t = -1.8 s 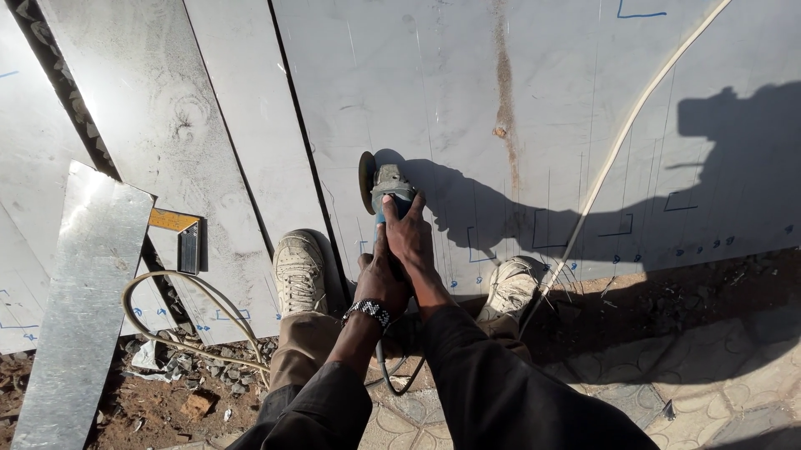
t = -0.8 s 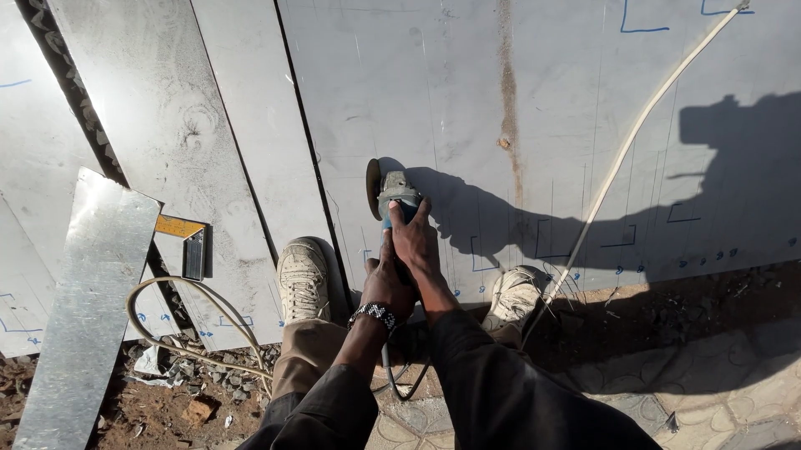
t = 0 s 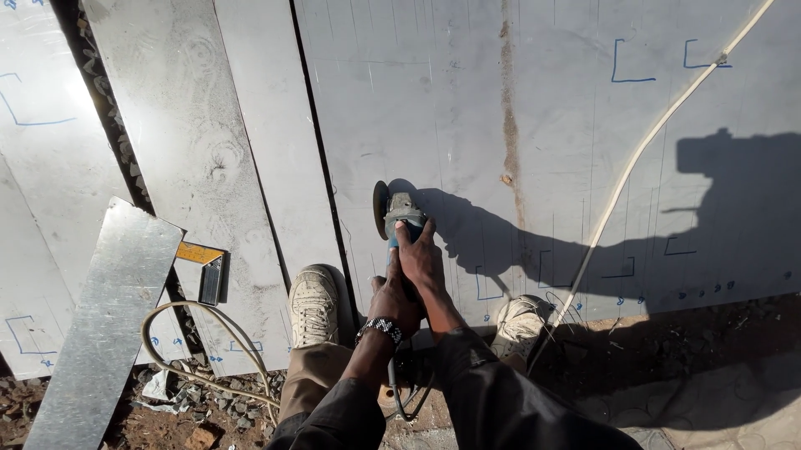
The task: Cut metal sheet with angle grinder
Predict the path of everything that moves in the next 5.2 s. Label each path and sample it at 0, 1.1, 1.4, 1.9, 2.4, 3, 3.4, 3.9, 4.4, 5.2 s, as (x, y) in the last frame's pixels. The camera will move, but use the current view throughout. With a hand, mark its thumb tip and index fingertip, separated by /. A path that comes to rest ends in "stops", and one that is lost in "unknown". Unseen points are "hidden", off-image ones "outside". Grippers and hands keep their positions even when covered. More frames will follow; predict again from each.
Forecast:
blue and black angle grinder: (403, 238) (324, 233) (344, 245) (399, 287) (396, 299) (383, 304) (382, 311) (367, 300) (381, 272) (350, 265)
left hand: (418, 306)/(391, 254) (322, 289)/(327, 279) (354, 315)/(364, 306) (439, 390)/(413, 342) (446, 379)/(432, 351) (425, 400)/(414, 367) (420, 401)/(410, 369) (410, 406)/(401, 357) (413, 385)/(401, 341) (395, 373)/(398, 333)
right hand: (400, 224)/(431, 221) (339, 186)/(376, 203) (359, 197)/(383, 207) (408, 238)/(412, 226) (414, 281)/(433, 250) (377, 279)/(425, 238) (393, 298)/(433, 260) (427, 445)/(425, 417) (418, 406)/(427, 403) (413, 387)/(437, 360)

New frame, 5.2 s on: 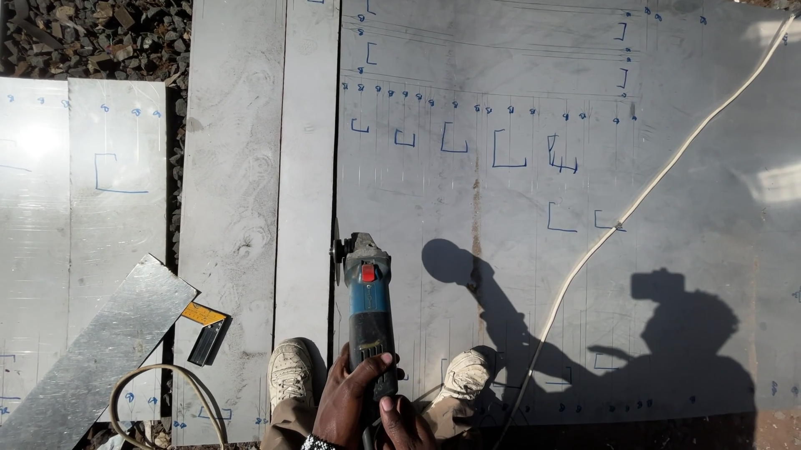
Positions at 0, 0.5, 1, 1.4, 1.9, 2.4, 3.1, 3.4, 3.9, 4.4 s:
blue and black angle grinder: (369, 306) (369, 304) (378, 308) (386, 367) (385, 384) (391, 342) (395, 313) (396, 310) (396, 296) (397, 305)
left hand: (399, 360)/(396, 350) (403, 355)/(403, 347) (408, 354)/(411, 352) (409, 399)/(412, 403) (396, 416)/(395, 417) (400, 376)/(397, 378) (405, 357)/(388, 316) (409, 353)/(390, 313) (410, 344)/(391, 303) (413, 343)/(392, 300)
right hand: (394, 406)/(414, 385) (403, 411)/(419, 391) (414, 323)/(430, 307) (384, 340)/(392, 339) (383, 358)/(398, 359) (391, 320)/(406, 324) (390, 295)/(413, 302) (391, 292)/(414, 300) (392, 280)/(413, 287) (392, 288)/(413, 295)

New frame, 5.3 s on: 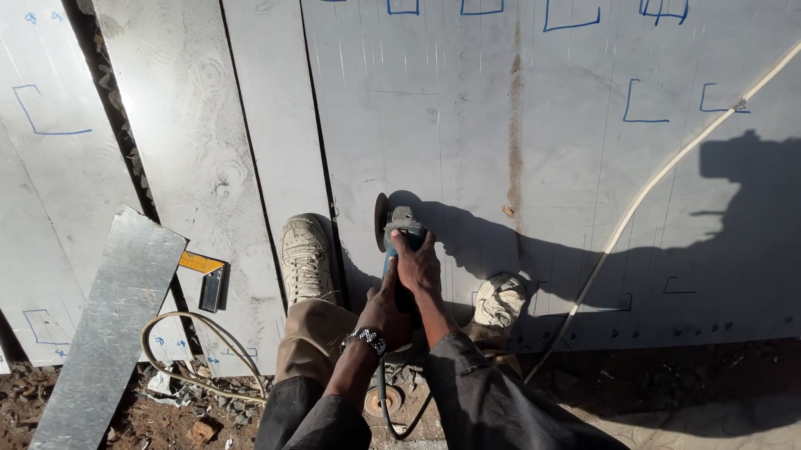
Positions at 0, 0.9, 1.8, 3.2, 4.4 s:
blue and black angle grinder: (402, 250) (401, 239) (401, 230) (399, 210) (392, 194)
left hand: (422, 315)/(394, 260) (423, 303)/(394, 241) (414, 295)/(406, 240) (424, 275)/(412, 229) (399, 254)/(379, 198)
right hand: (396, 232)/(428, 235) (394, 222)/(428, 223) (393, 208)/(428, 213) (390, 190)/(427, 193) (380, 171)/(420, 178)

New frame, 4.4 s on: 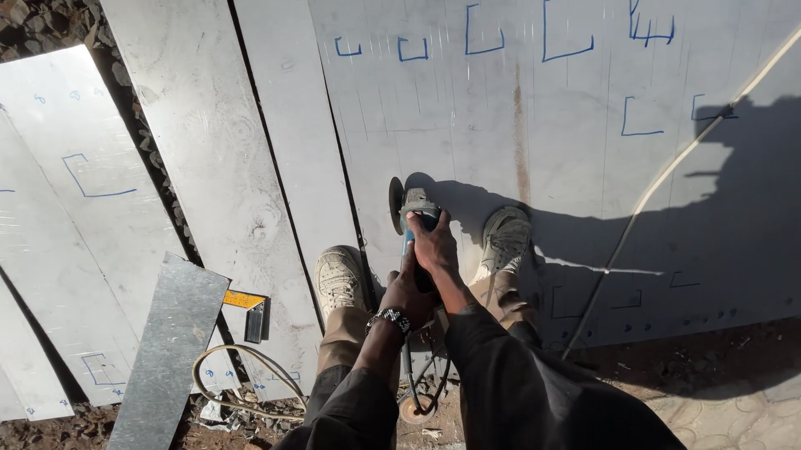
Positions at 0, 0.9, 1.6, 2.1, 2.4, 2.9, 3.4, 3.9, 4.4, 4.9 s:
blue and black angle grinder: (419, 234) (432, 266) (431, 232) stops
left hand: (433, 289)/(409, 239) (457, 322)/(426, 276) (459, 293)/(424, 247) (456, 292)/(426, 247) (457, 291)/(424, 245) (456, 287)/(425, 240) (457, 301)/(425, 252) (448, 298)/(419, 251) stops
right hand: (407, 214)/(440, 213) (421, 248)/(449, 250) (419, 213)/(447, 216) (419, 215)/(448, 216) (420, 212)/(451, 211) (420, 208)/(453, 207) (421, 221)/(453, 216) stops

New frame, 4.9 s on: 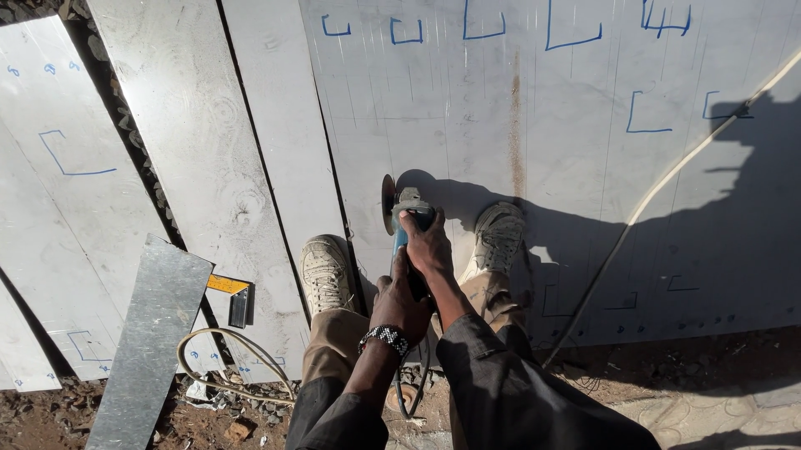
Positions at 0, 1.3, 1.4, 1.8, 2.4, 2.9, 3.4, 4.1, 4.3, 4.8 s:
blue and black angle grinder: (411, 233) (409, 220) (408, 215) (408, 213) (406, 217) (404, 202) (407, 207) (405, 204) stops
left hand: (425, 302)/(401, 251) (425, 288)/(400, 237) (426, 284)/(402, 234) (425, 281)/(401, 234) (426, 283)/(400, 234) (423, 270)/(398, 218) (429, 275)/(401, 227) (426, 271)/(400, 221) stops
right hand: (401, 214)/(439, 210) (401, 203)/(441, 196) (398, 197)/(442, 193) (399, 197)/(442, 191) (399, 221)/(414, 203) (396, 218)/(410, 191) (396, 192)/(436, 187) (396, 186)/(435, 183) (394, 179)/(434, 175) (396, 179)/(436, 177)

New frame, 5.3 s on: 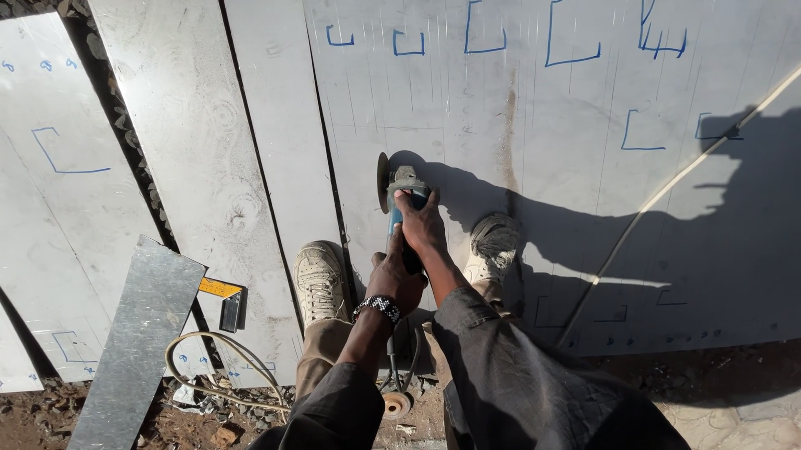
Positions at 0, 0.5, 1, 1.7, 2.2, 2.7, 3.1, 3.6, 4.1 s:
blue and black angle grinder: (404, 211) (403, 206) (404, 202) (403, 194) (403, 192) (401, 181) (402, 177) (404, 174) (400, 170)
left hand: (423, 280)/(397, 228) (418, 272)/(394, 224) (423, 266)/(398, 215) (420, 263)/(396, 214) (419, 259)/(396, 213) (419, 249)/(396, 201) (419, 245)/(396, 197) (417, 236)/(397, 197) (412, 231)/(395, 194)
right hand: (397, 192)/(438, 191) (392, 188)/(440, 187) (393, 184)/(438, 183) (391, 185)/(432, 176) (390, 174)/(436, 174) (391, 161)/(435, 162) (392, 157)/(436, 160) (398, 183)/(404, 164) (394, 163)/(424, 159)

